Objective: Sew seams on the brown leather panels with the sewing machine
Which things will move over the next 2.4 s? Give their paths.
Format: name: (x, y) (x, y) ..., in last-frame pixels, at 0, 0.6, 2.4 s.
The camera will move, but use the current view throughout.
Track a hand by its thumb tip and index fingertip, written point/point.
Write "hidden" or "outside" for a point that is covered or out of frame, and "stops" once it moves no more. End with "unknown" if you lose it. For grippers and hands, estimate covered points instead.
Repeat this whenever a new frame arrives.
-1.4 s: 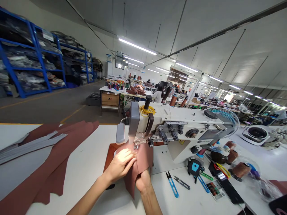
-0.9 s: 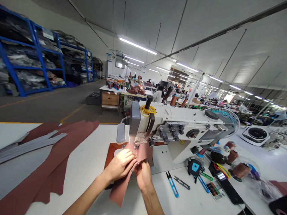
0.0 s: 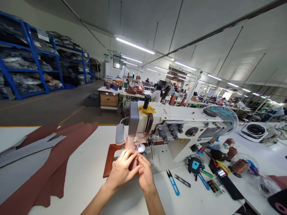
brown leather panel with gray backing: (132, 156) (129, 145) (142, 191)
left hand: (138, 162)/(138, 154) (134, 156)/(137, 153) (129, 184)/(131, 179)
right hand: (139, 158)/(137, 154) (144, 162)/(141, 163) (140, 185)/(133, 184)

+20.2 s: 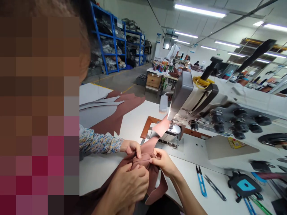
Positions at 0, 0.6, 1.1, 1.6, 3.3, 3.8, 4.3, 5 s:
brown leather panel with gray backing: (143, 164) (144, 162) (145, 159) (138, 167) (149, 161) (148, 163) (148, 173) (149, 174)
left hand: (142, 167)/(137, 177) (140, 167)/(136, 174) (133, 166)/(131, 161) (136, 162)/(138, 158) (142, 171)/(142, 161) unknown
right hand: (148, 161)/(157, 159) (150, 158)/(156, 157) (151, 155)/(156, 155) (154, 155)/(158, 154) (156, 160)/(162, 159) (157, 160)/(163, 158) (157, 161)/(164, 162) (158, 159)/(165, 162)

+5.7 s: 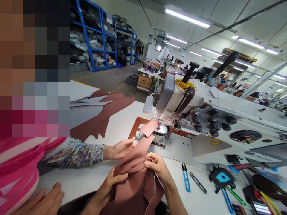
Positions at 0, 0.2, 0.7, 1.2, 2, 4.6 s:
brown leather panel with gray backing: (134, 179) (134, 179) (135, 177) (136, 176) (136, 180) (142, 153)
left hand: (128, 173)/(131, 162) (129, 172)/(132, 161) (130, 169)/(135, 159) (131, 169)/(135, 159) (133, 168)/(136, 158) unknown
right hand: (145, 164)/(146, 163) (144, 164)/(146, 162) (145, 159)/(146, 160) (146, 160)/(147, 159) (149, 159)/(150, 160) (148, 143)/(142, 145)

